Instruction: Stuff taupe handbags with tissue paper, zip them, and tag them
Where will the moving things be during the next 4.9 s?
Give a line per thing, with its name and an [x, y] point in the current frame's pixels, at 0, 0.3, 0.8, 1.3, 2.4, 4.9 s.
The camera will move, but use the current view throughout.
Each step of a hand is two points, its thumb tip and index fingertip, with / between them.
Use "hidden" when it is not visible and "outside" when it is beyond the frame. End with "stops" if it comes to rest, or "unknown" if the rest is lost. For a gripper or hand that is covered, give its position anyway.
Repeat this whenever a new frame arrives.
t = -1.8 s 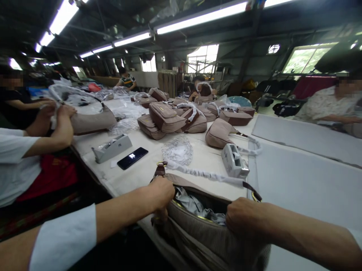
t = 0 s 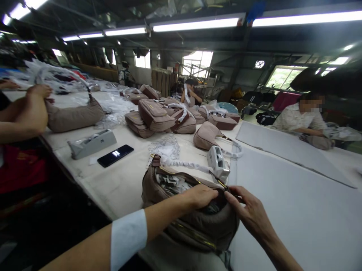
taupe handbag with wrapped handle: [189, 215] [192, 214] [194, 216] [179, 211] [191, 189] [191, 127]
left hand: [216, 193]/[216, 204] [233, 205]/[226, 210] [215, 198]/[215, 206] [168, 180]/[167, 182] [128, 186]/[139, 181] unknown
right hand: [227, 194]/[225, 192] [240, 203]/[237, 192] [238, 199]/[247, 197] [217, 196]/[223, 189] [202, 229]/[192, 210] outside

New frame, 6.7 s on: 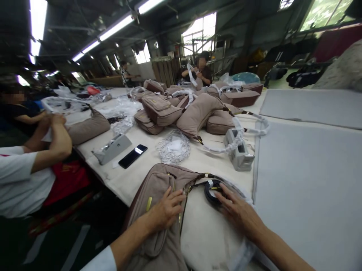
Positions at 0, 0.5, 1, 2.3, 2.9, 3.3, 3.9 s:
taupe handbag with wrapped handle: [158, 222] [157, 218] [162, 217] [169, 193] [169, 193] [169, 193] hidden
coiled dark strap: [214, 191] [220, 197] [203, 171] [182, 151] stops
gray tissue paper sheet: [311, 188] [311, 188] [311, 188] outside outside outside outside
left hand: [174, 215]/[184, 213] [167, 190]/[167, 190] [161, 180]/[157, 187] [348, 267]/[315, 232] [321, 235]/[316, 231] [276, 213]/[268, 209] [323, 215]/[297, 208]
right hand: [225, 205]/[216, 194] [224, 210]/[223, 209] [206, 178]/[205, 178] outside [289, 194]/[299, 199] [306, 242]/[299, 238] outside

